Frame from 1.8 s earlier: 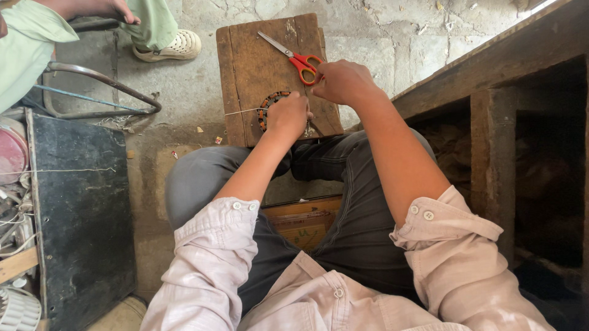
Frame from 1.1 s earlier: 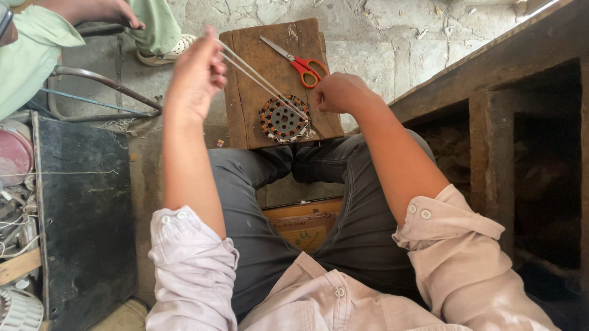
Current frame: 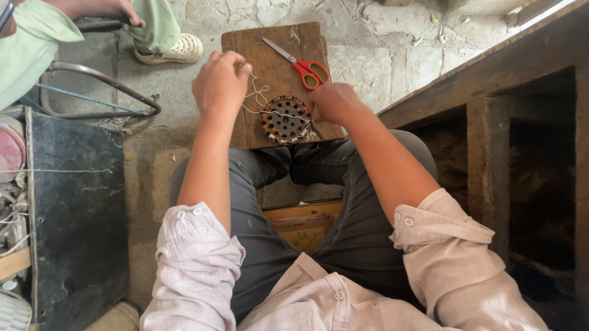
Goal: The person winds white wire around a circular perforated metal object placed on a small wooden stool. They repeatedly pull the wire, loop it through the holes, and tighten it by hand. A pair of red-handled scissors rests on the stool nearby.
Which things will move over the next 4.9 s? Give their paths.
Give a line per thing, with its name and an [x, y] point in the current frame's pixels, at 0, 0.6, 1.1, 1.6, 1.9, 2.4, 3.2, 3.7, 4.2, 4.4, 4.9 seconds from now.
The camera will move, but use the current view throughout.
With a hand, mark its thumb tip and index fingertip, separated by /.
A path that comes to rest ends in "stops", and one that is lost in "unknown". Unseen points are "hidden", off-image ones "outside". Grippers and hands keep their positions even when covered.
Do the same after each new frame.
white binding string: [257, 97] [254, 83] [256, 85] [278, 78] [235, 56] [222, 60] [224, 74] [229, 122] [235, 117] [235, 117] [259, 133]
left hand: [249, 68]/[241, 63] [291, 112]/[287, 102] [312, 106]/[303, 104] [269, 39]/[267, 71] [213, 21]/[224, 43] [194, 18]/[196, 46] [202, 33]/[187, 37] [206, 46]/[152, 33] [222, 65]/[195, 55] [226, 68]/[204, 58] [284, 114]/[276, 98]
right hand: [316, 113]/[313, 108] [308, 131]/[317, 125] [304, 86]/[320, 100] [316, 49]/[322, 74] [334, 33]/[336, 56] [341, 31]/[350, 49] [349, 24]/[355, 41] [322, 106]/[321, 103] [312, 122]/[314, 117] [286, 91]/[291, 89] [313, 113]/[315, 112]

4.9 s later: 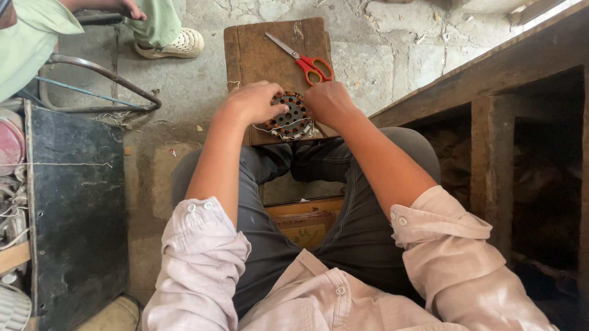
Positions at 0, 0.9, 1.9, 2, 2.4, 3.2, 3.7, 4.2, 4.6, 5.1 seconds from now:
white binding string: [260, 129] [242, 121] [222, 108] [230, 111] [277, 115] [248, 116] [291, 121] [222, 75] [249, 96] [259, 103]
left hand: [287, 110]/[279, 93] [305, 112]/[306, 115] [127, 39]/[100, 55] [184, 31]/[146, 25] [275, 94]/[270, 87] [312, 102]/[300, 102] [318, 91]/[300, 110] [116, 23]/[84, 32] [236, 28]/[194, 1] [261, 45]/[231, 9]
right hand: [315, 110]/[317, 109] [316, 82]/[320, 80] [322, 116]/[322, 112] [319, 116]/[319, 113] [301, 106]/[309, 102] [319, 78]/[322, 72] [319, 90]/[326, 84] [324, 97]/[326, 90] [309, 119]/[308, 120] [301, 116]/[302, 113]

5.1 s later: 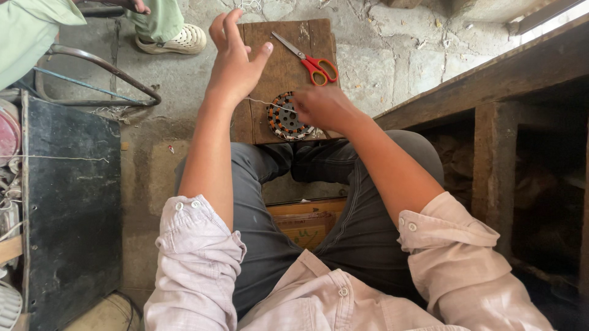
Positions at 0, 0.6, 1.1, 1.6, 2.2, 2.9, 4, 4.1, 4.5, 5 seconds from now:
white binding string: [262, 102] [298, 112] [296, 114] [292, 112] [319, 94] [244, 107] [253, 109] [253, 111] [260, 113] [285, 120]
left hand: [268, 44]/[239, 7] [292, 113]/[287, 100] [290, 114]/[285, 90] [281, 114]/[274, 95] [310, 115]/[308, 122] [231, 28]/[192, 18] [249, 68]/[244, 82] [253, 71]/[248, 80] [275, 80]/[264, 78] [284, 116]/[279, 103]
right hand: [305, 116]/[305, 113] [314, 120]/[313, 119] [310, 125]/[309, 123] [317, 127]/[317, 123] [327, 48]/[332, 74] [320, 119]/[324, 117] [317, 122]/[321, 119] [315, 131]/[324, 124] [316, 136]/[322, 123] [297, 123]/[313, 129]

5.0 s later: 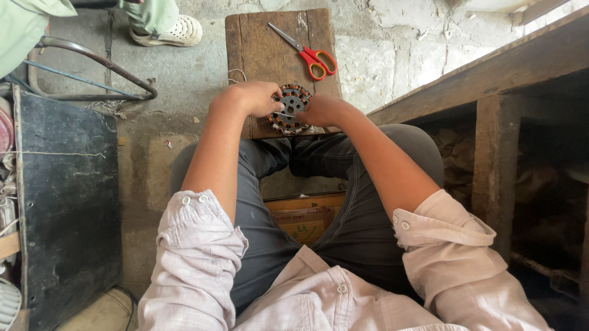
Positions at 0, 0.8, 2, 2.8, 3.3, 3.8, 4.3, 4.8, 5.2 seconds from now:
white binding string: [283, 114] [289, 79] [246, 87] [257, 101] stops
left hand: [282, 110]/[277, 96] [282, 35]/[272, 59] [195, 27]/[172, 17] [243, 115]/[233, 105] [246, 214]/[246, 204] [252, 233]/[254, 228] [272, 260]/[274, 254] [279, 249]/[278, 237] [290, 250]/[282, 246]
right hand: [296, 117]/[311, 123] [349, 17]/[341, 46] [324, 59]/[323, 54] [314, 192]/[313, 188] [305, 174]/[305, 170] stops

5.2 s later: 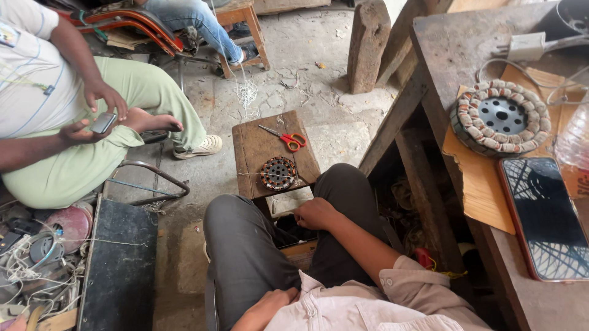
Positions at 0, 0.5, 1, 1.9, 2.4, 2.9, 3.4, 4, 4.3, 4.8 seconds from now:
white binding string: [257, 174] [257, 174] [257, 174] [257, 174] [257, 174] [260, 178] [256, 182] [256, 183] stops
left hand: [299, 297]/[293, 298] [307, 293]/[289, 292] [291, 307]/[289, 307] [296, 304]/[296, 305] [279, 292]/[274, 288] [283, 199]/[263, 185] [287, 193]/[279, 182] [294, 183]/[291, 184] [288, 178]/[286, 178] [293, 189]/[291, 183]
right hand: [300, 224]/[300, 221] [300, 227]/[300, 222] [300, 229]/[301, 225] [300, 232]/[301, 226] [298, 229]/[299, 225] [300, 186]/[301, 183] [296, 185]/[300, 184] [301, 186]/[301, 179] [301, 192]/[301, 181] [298, 190]/[302, 191]

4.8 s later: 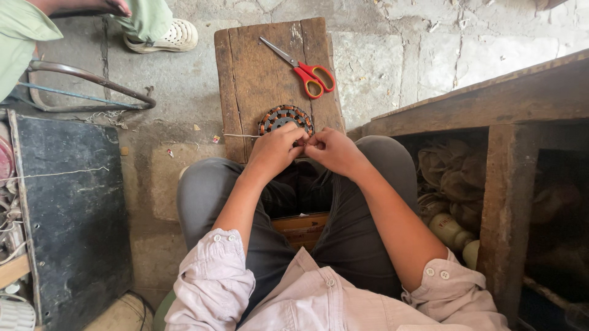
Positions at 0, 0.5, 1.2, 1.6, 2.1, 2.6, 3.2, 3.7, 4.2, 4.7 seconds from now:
white binding string: [247, 136] [245, 138] [232, 97] [211, 88] [237, 116] [258, 87] [266, 89] [265, 98] stops
left hand: [304, 149]/[303, 141] [300, 121]/[296, 118] [217, 89]/[213, 79] [198, 87]/[182, 72] [243, 103]/[221, 92] [259, 101]/[249, 96] [269, 109]/[264, 99] [304, 148]/[303, 140] [303, 136]/[297, 133] [306, 144]/[306, 129]
right hand: [309, 149]/[313, 149] [304, 131]/[308, 133] [353, 97]/[356, 122] [388, 80]/[397, 66] [314, 147]/[317, 143] [308, 144]/[313, 141] [308, 146]/[312, 142] [310, 139]/[312, 134] [314, 153]/[315, 141] [306, 141]/[310, 146]

